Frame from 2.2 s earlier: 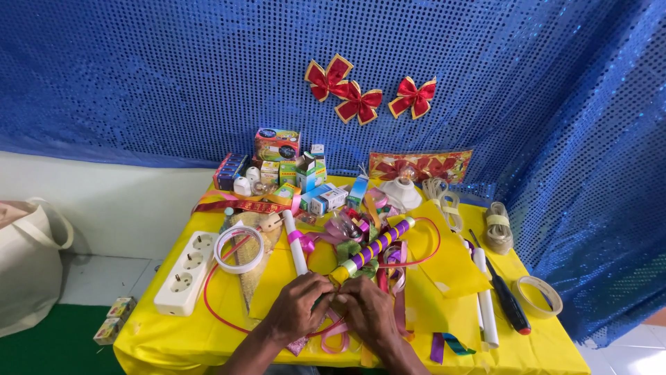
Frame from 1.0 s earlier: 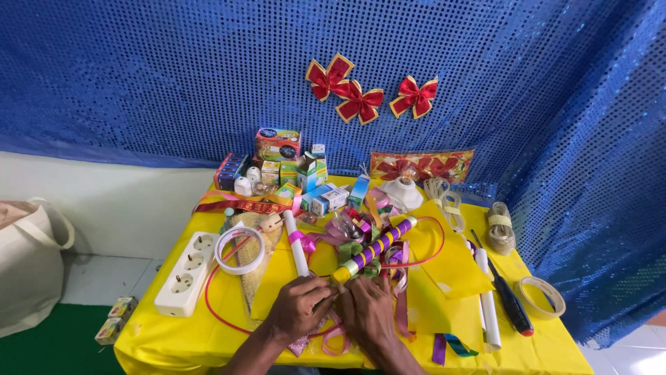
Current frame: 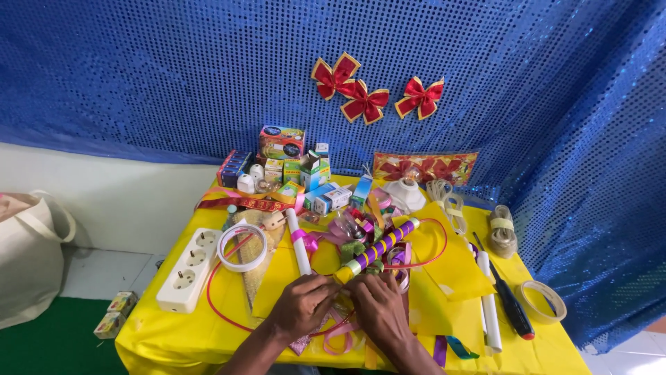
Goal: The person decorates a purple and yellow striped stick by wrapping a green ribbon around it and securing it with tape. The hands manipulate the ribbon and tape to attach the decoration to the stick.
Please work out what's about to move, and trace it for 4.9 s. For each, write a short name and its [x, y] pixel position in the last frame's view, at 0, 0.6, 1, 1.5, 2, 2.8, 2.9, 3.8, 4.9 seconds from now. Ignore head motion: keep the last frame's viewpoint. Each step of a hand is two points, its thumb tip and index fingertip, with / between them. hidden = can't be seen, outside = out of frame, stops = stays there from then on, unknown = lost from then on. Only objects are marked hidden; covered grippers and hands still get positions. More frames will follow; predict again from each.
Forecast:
right hand: [347, 288]/[349, 289] [344, 285]/[349, 292] [345, 282]/[349, 295] [350, 292]/[351, 287] [350, 288]/[352, 292] [344, 291]/[347, 303] [345, 290]/[348, 302] [347, 293]/[348, 297] [343, 295]/[347, 295]

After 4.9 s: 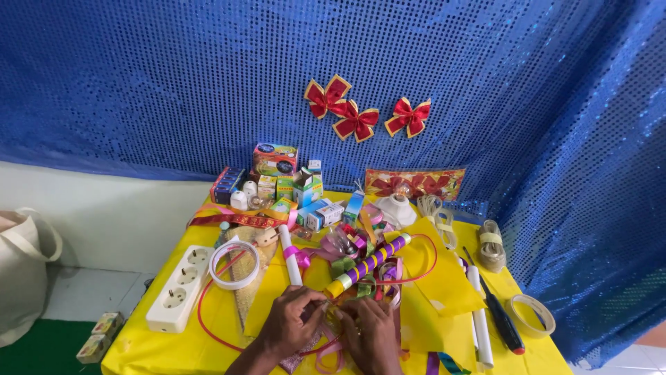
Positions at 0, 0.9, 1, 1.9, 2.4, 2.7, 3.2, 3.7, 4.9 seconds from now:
right hand: [336, 312]/[340, 312] [339, 306]/[338, 311] [338, 305]/[338, 315] [344, 299]/[347, 324] [338, 309]/[336, 307] [341, 307]/[341, 315] [347, 305]/[342, 320] [342, 307]/[347, 301] [345, 307]/[348, 320]

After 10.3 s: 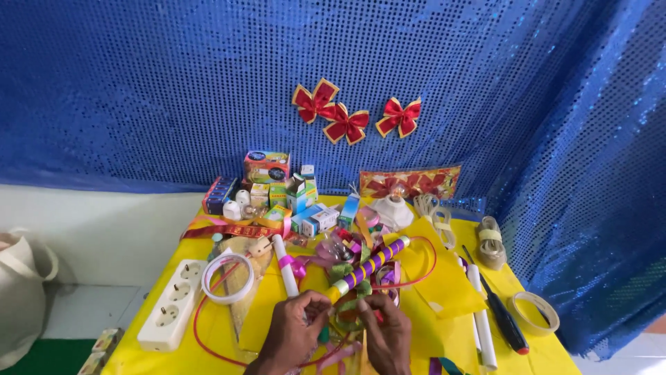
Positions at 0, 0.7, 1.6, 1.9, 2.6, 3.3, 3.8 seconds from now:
right hand: [360, 301]/[357, 308] [352, 302]/[352, 294] [348, 296]/[345, 278] [349, 297]/[346, 282] stops

